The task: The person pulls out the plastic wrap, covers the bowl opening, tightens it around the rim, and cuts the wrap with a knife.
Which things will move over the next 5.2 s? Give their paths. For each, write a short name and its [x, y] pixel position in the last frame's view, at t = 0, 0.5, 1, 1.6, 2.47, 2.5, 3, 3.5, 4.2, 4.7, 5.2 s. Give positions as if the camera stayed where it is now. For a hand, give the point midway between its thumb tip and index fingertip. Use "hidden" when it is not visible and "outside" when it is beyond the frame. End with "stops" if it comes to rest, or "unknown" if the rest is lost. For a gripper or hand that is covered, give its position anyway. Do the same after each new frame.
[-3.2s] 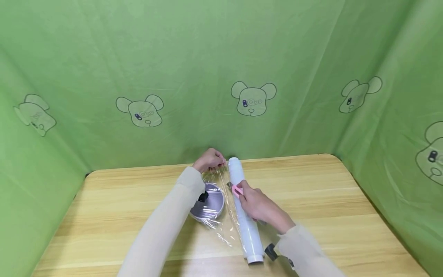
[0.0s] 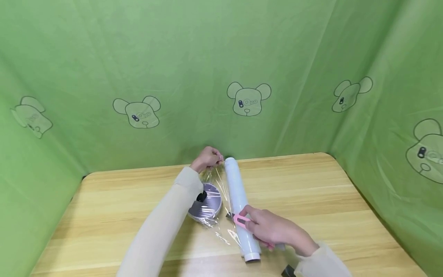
pink utility knife: [245, 223] [248, 230] [251, 237] [256, 252] [264, 263] [264, 264] [267, 251] [269, 223] [273, 204] [281, 198] [286, 193]
left hand: [233, 160] [232, 159] [232, 159] [231, 158] [230, 157] [229, 157] [225, 155] [221, 160] [210, 167] [204, 172] [207, 190]
right hand: [252, 220] [255, 228] [259, 234] [263, 248] [270, 262] [271, 261] [273, 254] [274, 223] [281, 199] [287, 191] [293, 189]

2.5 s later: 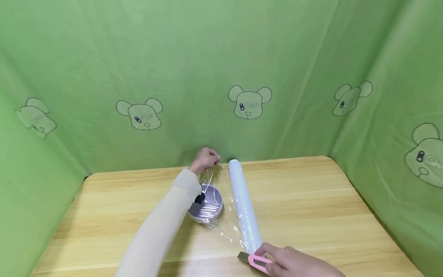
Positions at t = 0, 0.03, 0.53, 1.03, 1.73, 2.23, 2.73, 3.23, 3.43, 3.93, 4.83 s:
pink utility knife: [264, 265] [264, 265] [267, 254] [270, 226] [274, 207] [281, 201] [287, 196] [287, 195] [285, 195] [284, 197] [286, 199]
left hand: [230, 159] [230, 159] [226, 157] [222, 161] [211, 169] [205, 174] [208, 191] [209, 202] stops
right hand: [270, 263] [270, 262] [273, 255] [274, 225] [281, 201] [287, 193] [293, 191] [293, 193] [293, 193] [296, 191] [245, 202]

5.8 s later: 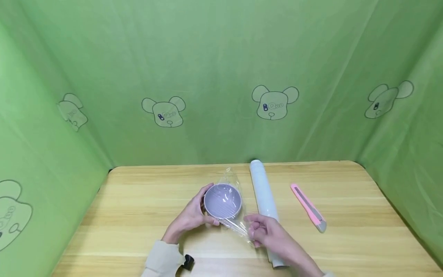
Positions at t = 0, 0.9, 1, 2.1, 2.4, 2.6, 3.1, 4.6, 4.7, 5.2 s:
roll of plastic wrap: [269, 210] [286, 209] [292, 208] [304, 207] stops
right hand: [257, 224] [259, 228] [258, 225] [254, 209] [258, 203] [259, 192] [257, 184] [256, 192] [256, 193] [264, 181]

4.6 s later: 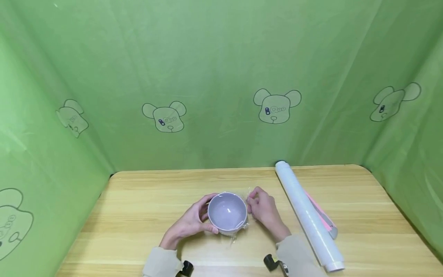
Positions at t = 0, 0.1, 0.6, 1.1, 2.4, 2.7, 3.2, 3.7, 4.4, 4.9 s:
right hand: [259, 197] [258, 198] [267, 185] [260, 194] [258, 212] [256, 215] [261, 212] [258, 219] [257, 222] [257, 215]

